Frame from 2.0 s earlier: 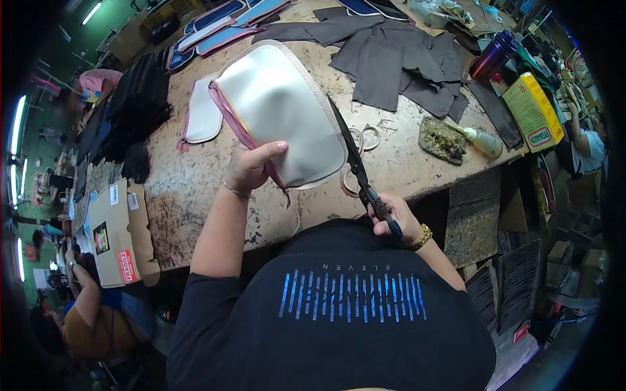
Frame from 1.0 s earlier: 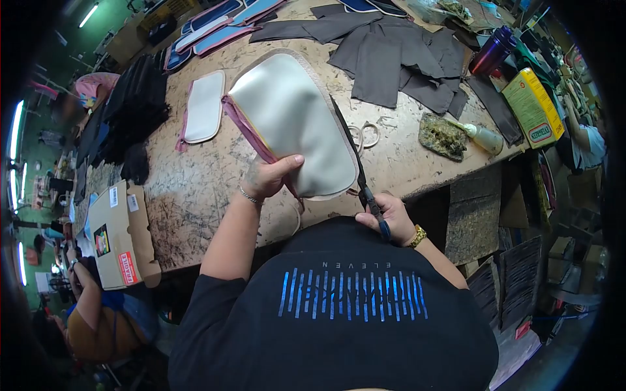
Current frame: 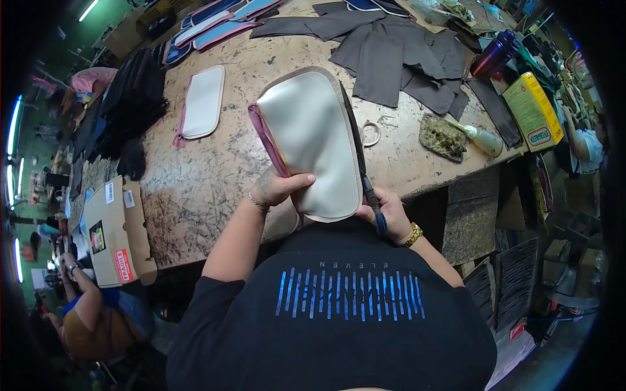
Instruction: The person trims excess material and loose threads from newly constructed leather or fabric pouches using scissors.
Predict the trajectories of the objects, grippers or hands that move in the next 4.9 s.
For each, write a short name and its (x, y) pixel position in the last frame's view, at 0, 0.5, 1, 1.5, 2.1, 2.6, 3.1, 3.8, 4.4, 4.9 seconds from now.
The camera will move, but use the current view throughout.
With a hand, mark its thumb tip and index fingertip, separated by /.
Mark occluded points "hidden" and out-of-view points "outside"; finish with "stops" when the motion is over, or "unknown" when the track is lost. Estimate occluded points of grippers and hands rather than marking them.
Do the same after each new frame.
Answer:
large black scissors: (364, 176) (366, 162) (372, 151) (377, 155) (373, 163) (381, 149) (395, 136) (402, 136) (398, 139) (357, 157)
white pouch with pink zipper: (308, 145) (313, 151) (312, 153) (299, 157) (279, 163) (271, 158) (66, 177) hidden hidden hidden
white pouch with pink zipper: (202, 103) (202, 103) (202, 103) (202, 103) (202, 103) (202, 103) (202, 103) (205, 101) (222, 145) (241, 101)
left hand: (313, 179)/(317, 159) (311, 183)/(317, 164) (298, 187)/(307, 167) (271, 188)/(284, 166) (244, 190)/(264, 168) (239, 188)/(256, 161) (55, 189)/(65, 170) (195, 121)/(186, 119) (211, 142)/(218, 144) (238, 118)/(242, 98)
right hand: (356, 209)/(363, 204) (360, 199)/(370, 196) (367, 193)/(375, 190) (384, 202)/(389, 194) (386, 218)/(395, 204) (383, 185)/(396, 185) (388, 164)/(393, 169) (395, 170)/(399, 168) (391, 171)/(399, 172) (358, 214)/(359, 187)

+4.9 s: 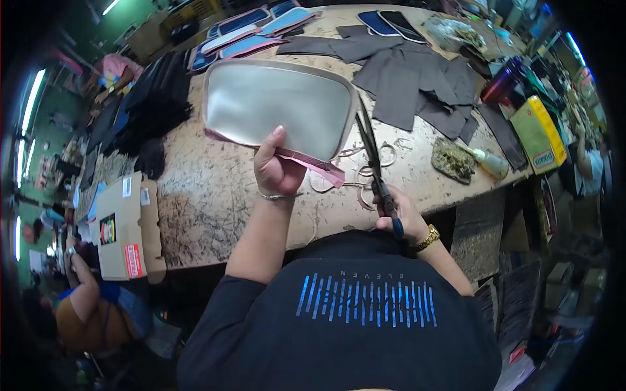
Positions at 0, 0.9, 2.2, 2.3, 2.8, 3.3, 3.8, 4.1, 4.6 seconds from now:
large black scissors: (378, 174) (381, 177) (389, 171) (388, 170) (391, 170) (393, 176) (393, 178) (392, 180) (389, 184)
white pouch with pink zipper: (279, 112) (299, 125) (318, 133) (314, 131) (314, 134) (310, 119) (315, 120) (316, 116) (311, 108)
left hand: (275, 128)/(279, 110) (327, 151)/(322, 137) (343, 164)/(353, 164) (337, 164)/(349, 165) (333, 168)/(339, 157) (319, 165)/(324, 157) (321, 164)/(327, 150) (321, 163)/(326, 147) (301, 153)/(308, 139)
right hand: (377, 225)/(377, 202) (375, 218)/(384, 200) (378, 214)/(383, 202) (381, 214)/(383, 202) (388, 216)/(391, 209) (397, 229)/(393, 219) (394, 228)/(393, 219) (387, 227)/(393, 219) (388, 230)/(397, 221)

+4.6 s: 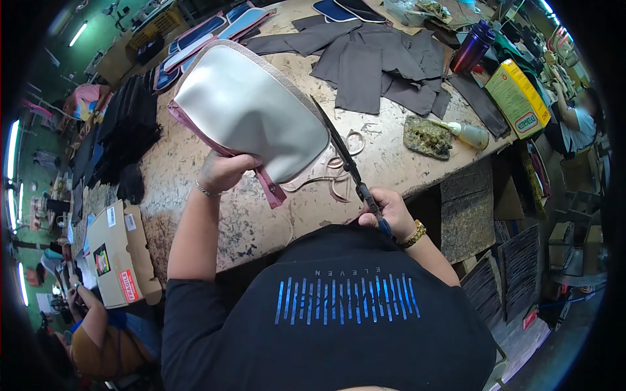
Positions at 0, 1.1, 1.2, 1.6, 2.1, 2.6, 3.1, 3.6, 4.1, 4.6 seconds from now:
large black scissors: (354, 174) (346, 179) (345, 180) (344, 185) (345, 183) (348, 181) (352, 187) (356, 189) (355, 179) (359, 168)
white pouch with pink zipper: (251, 114) (261, 123) (261, 124) (260, 128) (266, 134) (277, 139) (281, 141) (292, 148) (298, 154) (306, 156)
left hand: (254, 160)/(259, 145) (269, 147)/(263, 119) (268, 149)/(262, 120) (274, 156)/(271, 133) (278, 163)/(275, 143) (288, 170)/(286, 149) (291, 170)/(290, 147) (299, 176)/(297, 152) (304, 183)/(304, 164) (308, 190)/(310, 172)
right hand: (359, 222)/(370, 211) (361, 231)/(362, 217) (356, 230)/(362, 216) (347, 229)/(359, 218) (349, 228)/(354, 216) (355, 228)/(360, 214) (350, 222)/(365, 217) (348, 222)/(358, 213) (351, 220)/(357, 210) (361, 216)/(361, 204)

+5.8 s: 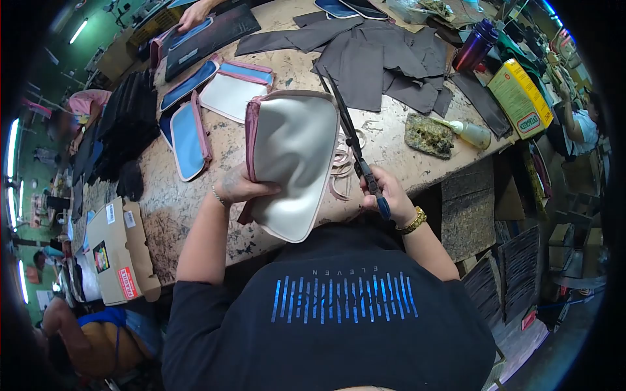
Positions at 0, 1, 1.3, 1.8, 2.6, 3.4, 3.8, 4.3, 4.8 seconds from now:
large black scissors: (357, 152) (361, 169) (359, 163) (357, 175) (385, 145) (383, 149) (380, 145) (380, 152) (382, 152)
white pouch with pink zipper: (291, 162) (270, 163) (271, 158) (268, 160) (88, 179) hidden hidden hidden hidden
light blue pouch with pink zipper: hidden hidden (221, 86) (221, 86) (221, 86) (200, 95) (125, 126) (265, 166) (249, 158)
left hand: (278, 191)/(285, 166) (235, 186)/(249, 167) (236, 182)/(253, 159) (231, 180)/(255, 153) (84, 194)/(98, 181) (182, 107)/(186, 102) (101, 127)/(108, 114) (221, 166)/(237, 159) (234, 172)/(232, 157)
right hand: (361, 201)/(366, 190) (366, 217)/(377, 206) (372, 215)/(378, 202) (363, 216)/(368, 213) (380, 167)/(384, 172) stops

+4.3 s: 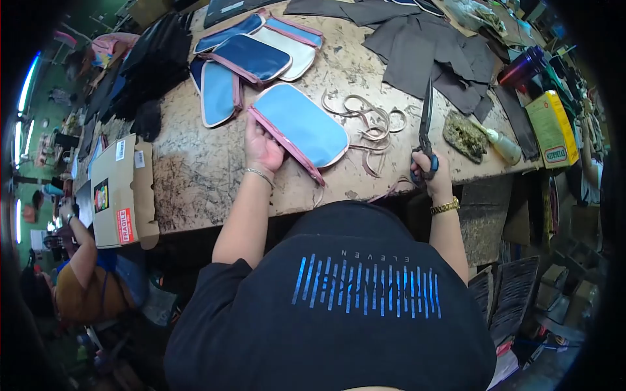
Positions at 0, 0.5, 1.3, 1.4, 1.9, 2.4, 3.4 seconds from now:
light blue pouch with pink zipper: (299, 125) (286, 112) (283, 110) (287, 110) (291, 119) (286, 122) (286, 122)
left hand: (255, 114)/(271, 112) (268, 123)/(268, 109) (269, 123)/(270, 108) (272, 119)/(273, 105) (254, 108)/(271, 101) (232, 142)/(128, 102) (280, 199)/(249, 165)
right hand: (415, 154)/(417, 160) (416, 154)/(417, 159) (418, 155)/(418, 159) (417, 155)/(417, 159) (417, 153)/(418, 158) (417, 153)/(417, 158) (322, 159)/(307, 137)

